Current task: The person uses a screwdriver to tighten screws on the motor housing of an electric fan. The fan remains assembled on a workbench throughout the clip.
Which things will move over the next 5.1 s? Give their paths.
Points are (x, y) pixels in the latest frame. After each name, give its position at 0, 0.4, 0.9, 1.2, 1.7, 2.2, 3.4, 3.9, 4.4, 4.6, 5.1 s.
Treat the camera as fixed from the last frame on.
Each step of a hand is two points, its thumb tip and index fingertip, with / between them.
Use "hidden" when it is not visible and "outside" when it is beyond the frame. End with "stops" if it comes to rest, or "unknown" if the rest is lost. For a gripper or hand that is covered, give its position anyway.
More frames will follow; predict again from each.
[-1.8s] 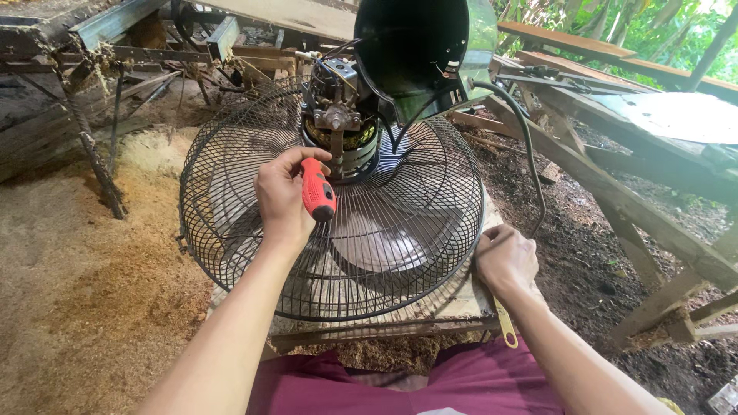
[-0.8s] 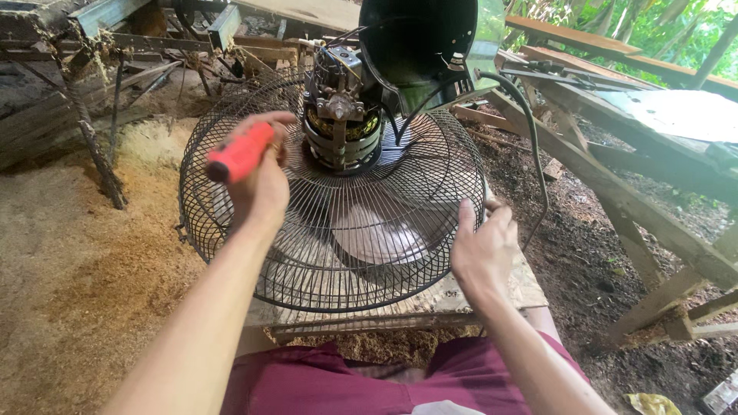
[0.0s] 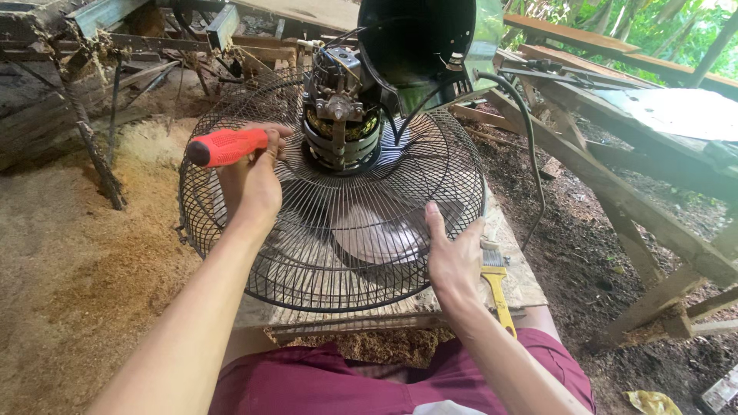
red-handled screwdriver: (254, 139) (233, 132) (112, 123) (141, 158) (152, 215) (171, 238) (167, 187) (153, 127) (278, 49) (310, 42) (316, 38)
black electric fan with wire cage: (340, 169) (341, 168) (341, 168) (343, 171) (333, 181) (348, 187) (363, 190) (358, 192) stops
left hand: (276, 132)/(287, 136) (254, 128)/(267, 131) (140, 124)/(155, 132) (163, 165)/(168, 170) (164, 230)/(171, 235) (188, 256)/(188, 267) (182, 203)/(181, 214) (173, 148)/(175, 131) (275, 37)/(299, 44) (301, 24)/(326, 37) (303, 16)/(326, 34)
right hand: (430, 207)/(490, 222) (430, 205)/(493, 214) (431, 206)/(494, 209) (430, 206)/(494, 197) (448, 178)/(489, 164) (467, 169)/(488, 171) (477, 184)/(518, 182) (481, 186)/(521, 185) (387, 179)/(389, 164) (357, 174)/(359, 162) (365, 175)/(362, 173)

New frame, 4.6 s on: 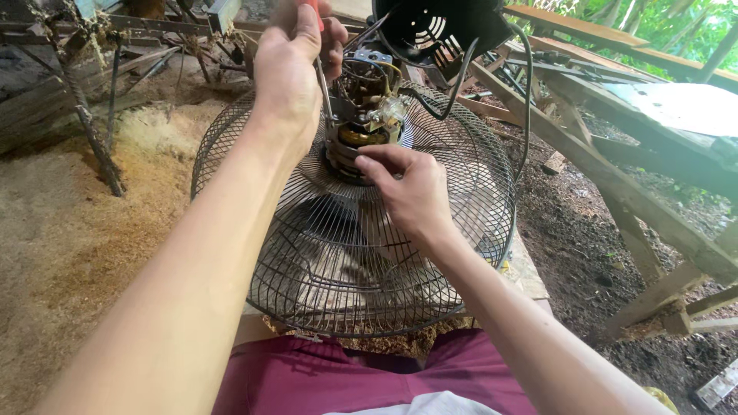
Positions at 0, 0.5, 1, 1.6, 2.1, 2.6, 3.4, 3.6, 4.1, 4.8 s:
red-handled screwdriver: (314, 21) (320, 16) (299, 35) (312, 45) (321, 52) (313, 45) (313, 41) (315, 42) (329, 45) (322, 50)
left hand: (304, 1)/(330, 15) outside/(330, 13) (294, 23)/(314, 32) (307, 37)/(329, 43) (314, 33)/(341, 42) (326, 44)/(330, 45) (321, 41)/(333, 34) (328, 41)/(338, 37) (335, 54)/(349, 52) (326, 63)/(335, 46)
right hand: (360, 161)/(362, 149) (368, 162)/(364, 160) (369, 166)/(368, 173) (366, 166)/(365, 171) (367, 168)/(366, 173) (380, 159)/(378, 152) (389, 155)/(397, 126) (390, 156)/(398, 127) (382, 150)/(385, 131) (328, 105)/(337, 97)

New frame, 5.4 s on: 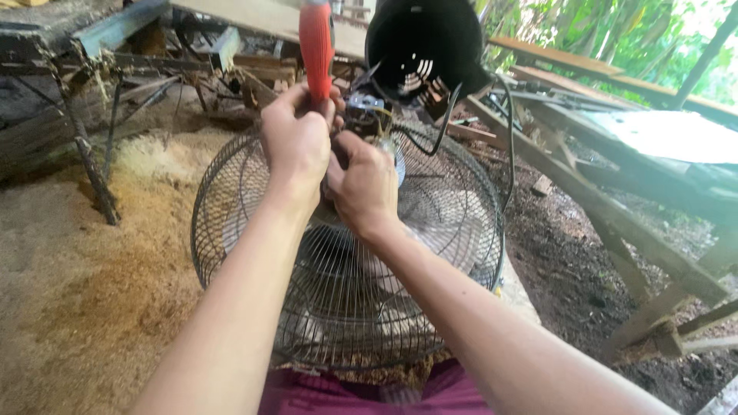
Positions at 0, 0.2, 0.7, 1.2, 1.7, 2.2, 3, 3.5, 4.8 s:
red-handled screwdriver: (321, 90) (320, 88) (329, 88) (332, 76) (333, 73) (333, 70) (336, 74) (331, 87) (325, 68)
left hand: (331, 107)/(340, 91) (343, 89)/(345, 81) (360, 78)/(360, 88) (368, 64)/(356, 86) (355, 56)/(349, 67) (374, 84)/(356, 87) (361, 62)/(355, 81) (361, 84)/(350, 97) (362, 63)/(350, 83)
right hand: (325, 148)/(333, 154) (329, 153)/(327, 162) (331, 158)/(329, 163) (334, 154)/(330, 165) (331, 163)/(342, 160) (327, 138)/(323, 151) (337, 164)/(346, 170) (331, 160)/(332, 168) (324, 158)/(327, 165)

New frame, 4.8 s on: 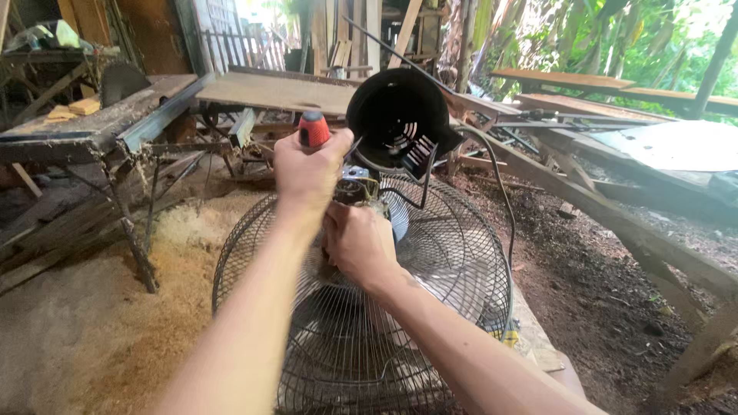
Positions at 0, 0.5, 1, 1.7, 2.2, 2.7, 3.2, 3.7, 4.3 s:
red-handled screwdriver: (315, 142) (310, 145) (320, 141) (303, 135) (319, 157) (317, 155) (320, 163) (318, 161) (318, 169)
left hand: (348, 133)/(339, 152) (336, 133)/(335, 149) (355, 137)/(336, 152) (334, 118)/(330, 136) (340, 128)/(340, 121) (343, 132)/(330, 130) (343, 151)/(330, 130) (335, 161)/(333, 130) (331, 164)/(335, 143)
right hand: (325, 218)/(329, 224) (323, 223)/(326, 226) (323, 215)/(325, 228) (319, 219)/(321, 219) (329, 198)/(329, 212) (326, 203)/(330, 212) (321, 206)/(319, 213) (318, 210)/(324, 218) (318, 214)/(328, 218)

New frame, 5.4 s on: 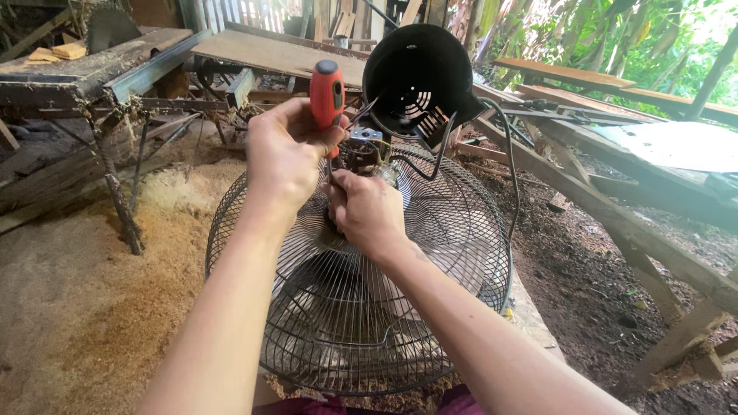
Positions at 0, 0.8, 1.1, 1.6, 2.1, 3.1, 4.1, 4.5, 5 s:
left hand: (338, 133)/(341, 113) (349, 138)/(334, 111) (330, 129)/(339, 104) (340, 134)/(345, 108) (336, 137)/(339, 102) (347, 143)/(338, 113) (337, 149)/(326, 124) (334, 143)/(327, 121) (328, 146)/(335, 115)

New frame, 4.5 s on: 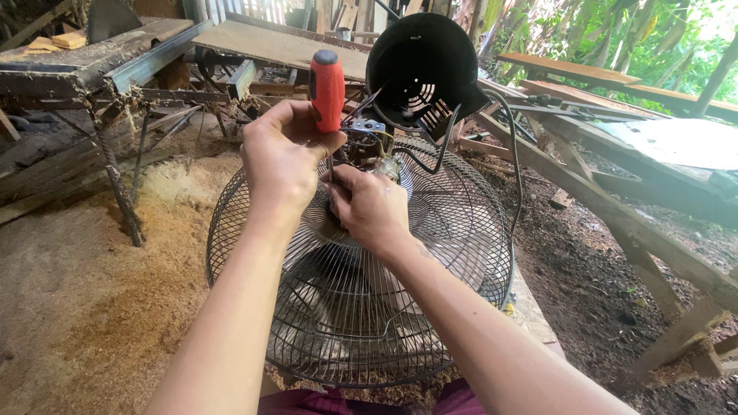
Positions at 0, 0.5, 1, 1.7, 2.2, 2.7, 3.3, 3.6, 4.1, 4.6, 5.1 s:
red-handled screwdriver: (330, 128) (321, 127) (332, 131) (333, 128) (334, 125) (336, 131) (338, 135) (337, 138) (291, 128) (343, 193) (356, 226)
left hand: (338, 136)/(331, 113) (332, 139)/(339, 107) (340, 141)/(344, 119) (341, 129)/(349, 104) (341, 134)/(349, 106) (335, 148)/(348, 110) (347, 143)/(344, 123) (346, 153)/(352, 122) (310, 118)/(313, 116) (277, 184)/(289, 165) (331, 183)/(325, 174)
right hand: (328, 187)/(327, 180) (328, 187)/(327, 179) (325, 178)/(329, 181) (329, 181)/(331, 177) (330, 183)/(334, 179) (329, 185)/(332, 180) (331, 189)/(330, 180) (329, 185)/(333, 180) (326, 206)/(330, 189) (385, 207)/(383, 217) (383, 226)/(385, 219)

